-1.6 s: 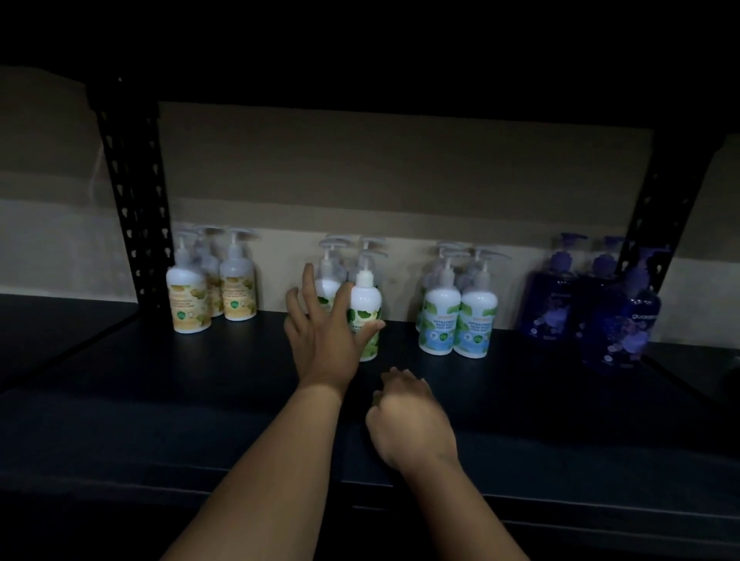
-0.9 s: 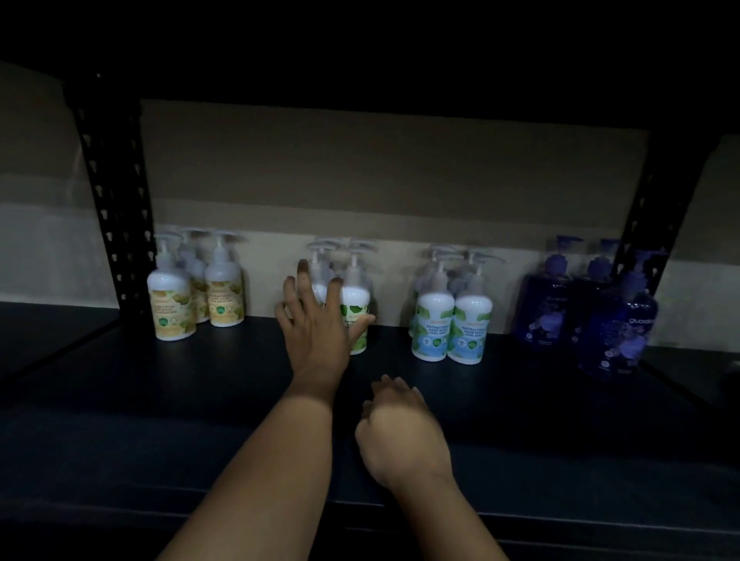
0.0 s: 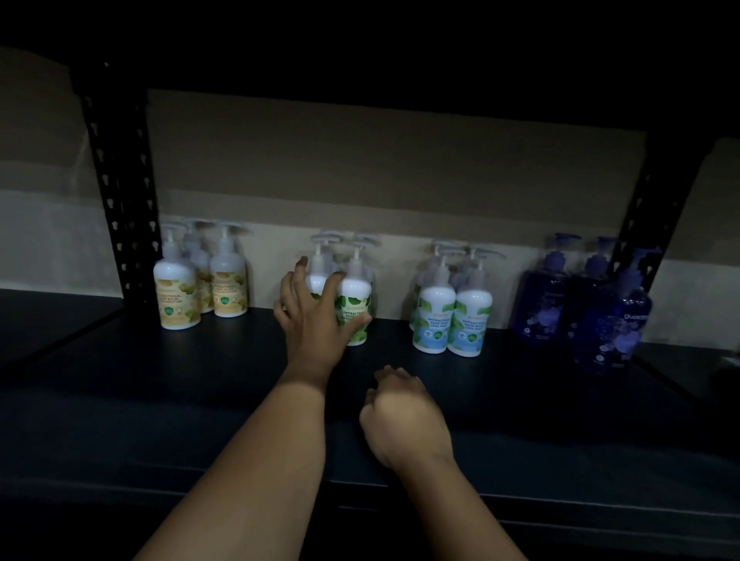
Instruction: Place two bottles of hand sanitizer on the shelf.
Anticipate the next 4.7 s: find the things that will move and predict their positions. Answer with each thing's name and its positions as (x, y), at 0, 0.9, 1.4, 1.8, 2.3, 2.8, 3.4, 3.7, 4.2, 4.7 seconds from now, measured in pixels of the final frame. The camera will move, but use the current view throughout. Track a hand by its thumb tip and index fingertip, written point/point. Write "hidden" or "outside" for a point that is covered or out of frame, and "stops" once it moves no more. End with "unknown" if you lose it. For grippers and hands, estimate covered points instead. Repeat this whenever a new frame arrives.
left hand: (368, 317)/(340, 278) (394, 530)/(386, 505) outside outside outside outside outside outside outside outside
right hand: (376, 393)/(376, 384) (405, 540)/outside outside outside outside outside outside outside outside outside

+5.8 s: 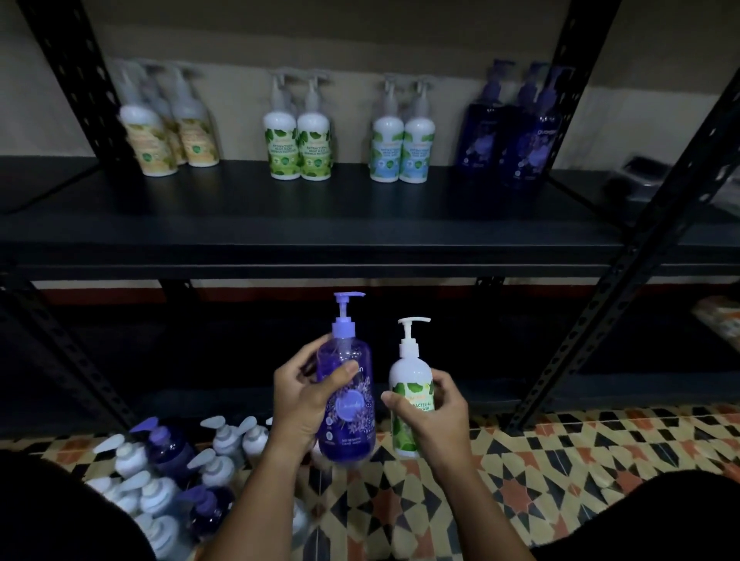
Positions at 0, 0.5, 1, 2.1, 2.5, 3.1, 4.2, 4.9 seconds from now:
purple pump bottle: (345, 396) (303, 279) (221, 182) (183, 174) (181, 170) (196, 174) (464, 167) (500, 150)
white pump bottle with green label: (412, 404) (373, 299) (305, 193) (279, 155) stops
left hand: (354, 368)/(337, 338) (303, 230)/(292, 209) (202, 124)/(197, 114) (145, 125)/(154, 122) (134, 124)/(153, 125) (164, 126)/(178, 130) (501, 155)/(465, 117) (520, 179)/(494, 139)
right hand: (384, 400)/(410, 378) (342, 291)/(367, 275) (270, 184)/(302, 167) (255, 179)/(289, 159) (255, 180)/(291, 162) (264, 193)/(298, 161) (496, 210)/(502, 202) (515, 203)/(517, 193)

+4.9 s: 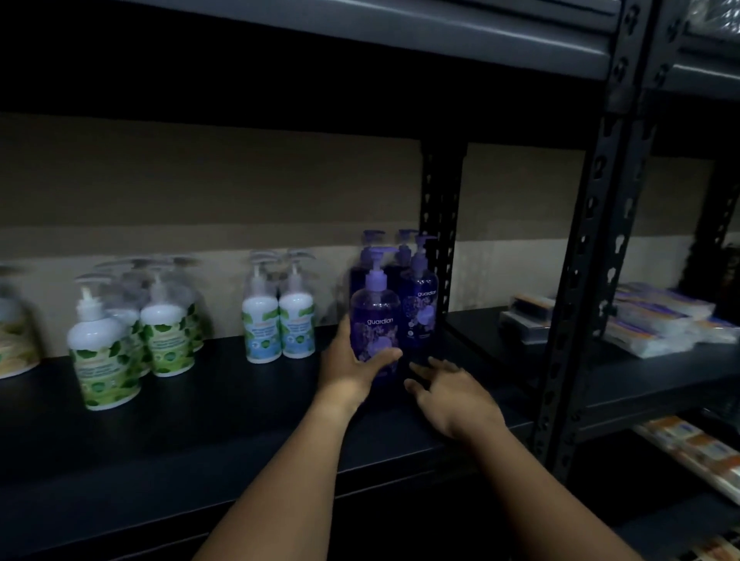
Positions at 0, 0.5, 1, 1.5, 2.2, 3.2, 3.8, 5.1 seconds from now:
purple pump bottle: (376, 326) (379, 309) stops
left hand: (405, 353)/(372, 311) (396, 352)/(374, 327) (399, 343)/(367, 329) (399, 341)/(361, 329) (391, 354)/(366, 333) outside outside outside
right hand: (408, 377)/(412, 358) (408, 376)/(411, 357) (407, 376)/(414, 357) (408, 375)/(413, 355) (406, 376)/(416, 361) outside outside outside

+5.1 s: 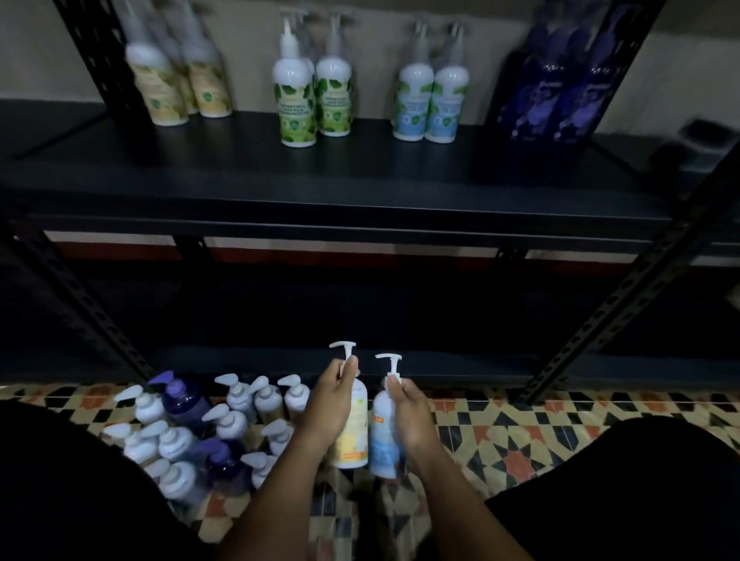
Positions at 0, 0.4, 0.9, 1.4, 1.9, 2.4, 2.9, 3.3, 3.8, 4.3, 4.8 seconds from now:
white pump bottle with yellow label: (351, 422) (339, 428) (338, 417) (338, 417) (342, 408) (337, 398) (336, 289) (336, 160) (331, 107) (329, 92) (324, 97)
white pump bottle with blue label: (386, 431) (393, 440) (387, 426) (389, 427) (388, 415) (395, 405) (407, 302) (419, 179) (420, 147) (417, 126) (419, 116)
left hand: (358, 361)/(359, 381) (372, 420)/(337, 382) (348, 393)/(335, 369) (372, 405)/(340, 369) (353, 394)/(340, 371) (358, 380)/(338, 353) (366, 273)/(337, 233) (366, 142)/(326, 97) (362, 78)/(324, 49) (353, 64)/(321, 35) (347, 72)/(314, 37)
right hand: (390, 377)/(378, 389) (359, 410)/(389, 399) (370, 400)/(388, 383) (364, 393)/(382, 377) (384, 388)/(391, 381) (367, 392)/(392, 365) (373, 293)/(411, 260) (384, 159)/(424, 129) (385, 134)/(428, 98) (389, 126)/(422, 112) (393, 124)/(423, 119)

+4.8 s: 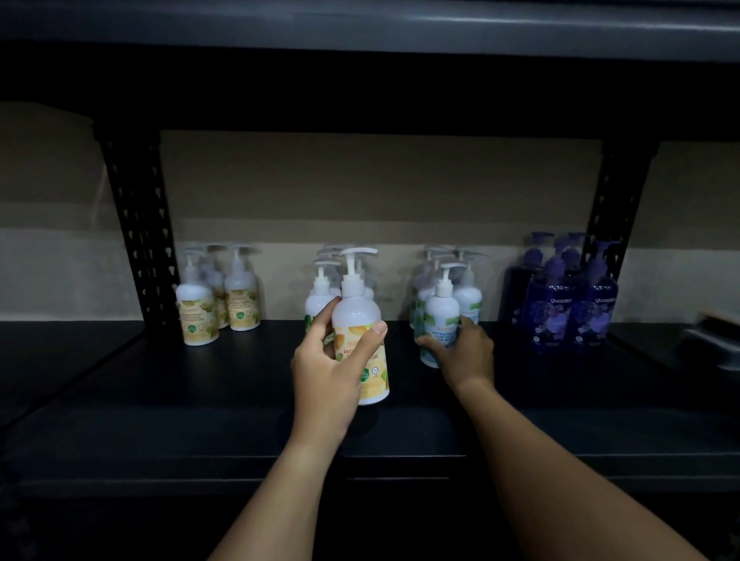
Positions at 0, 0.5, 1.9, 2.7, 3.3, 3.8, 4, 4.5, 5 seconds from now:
white pump bottle with yellow label: (360, 348) (358, 351) (298, 365) (224, 370) (232, 337) (235, 313) stops
left hand: (382, 327)/(351, 299) (382, 331)/(349, 304) (318, 351)/(293, 319) (240, 357)/(208, 321) (249, 337)/(213, 305) (244, 319)/(212, 287) (244, 315)/(212, 286) (241, 310)/(211, 282) (245, 316)/(195, 277)
right hand: (417, 339)/(445, 331) (420, 339)/(445, 331) (352, 378)/(360, 360) (265, 399)/(260, 376) stops

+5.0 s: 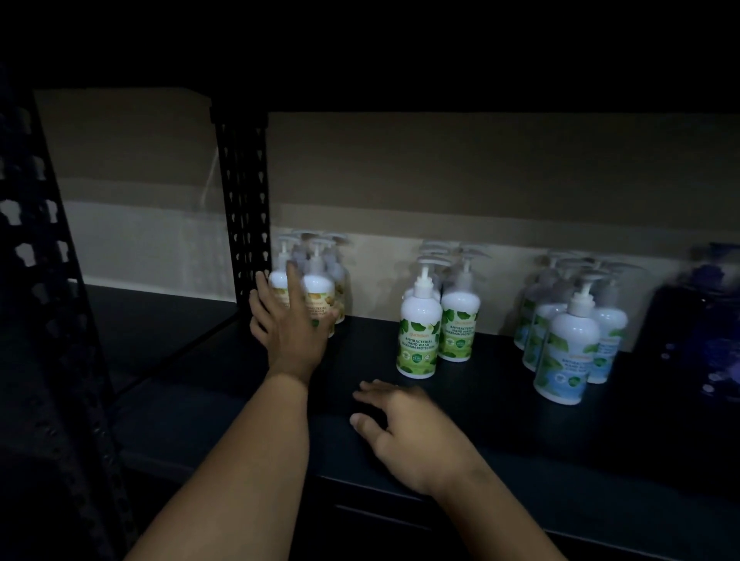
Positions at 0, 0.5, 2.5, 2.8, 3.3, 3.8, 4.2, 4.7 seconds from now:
left hand: (334, 311)/(290, 265) (351, 398)/(298, 319) outside outside outside outside outside outside
right hand: (353, 410)/(350, 382) (366, 426)/(396, 443) outside outside outside outside outside outside

